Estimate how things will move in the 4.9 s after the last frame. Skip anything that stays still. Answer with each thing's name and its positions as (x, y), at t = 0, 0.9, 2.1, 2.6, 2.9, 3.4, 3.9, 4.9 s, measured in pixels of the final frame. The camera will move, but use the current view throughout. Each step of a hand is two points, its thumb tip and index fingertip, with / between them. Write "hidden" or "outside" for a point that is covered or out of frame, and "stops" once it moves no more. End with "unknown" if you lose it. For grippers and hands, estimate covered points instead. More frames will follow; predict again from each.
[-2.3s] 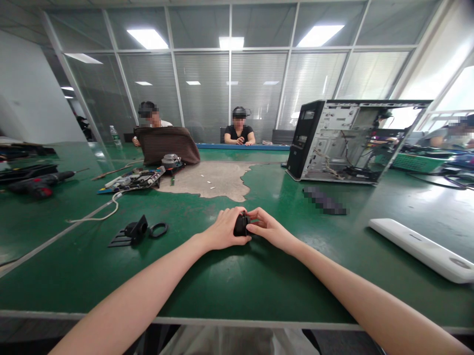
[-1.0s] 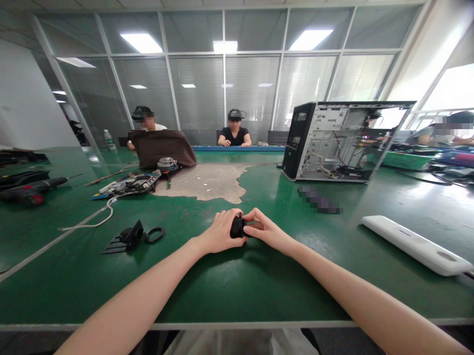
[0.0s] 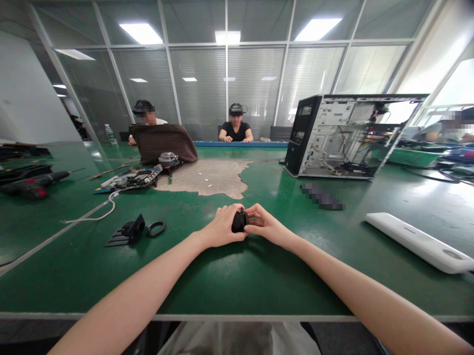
right hand: (246, 229)/(247, 216) (245, 218)/(247, 214) (247, 221)/(247, 216) (248, 225)/(248, 215) (251, 217)/(250, 210) (243, 226)/(245, 219) (245, 223)/(244, 217) (246, 220)/(246, 218)

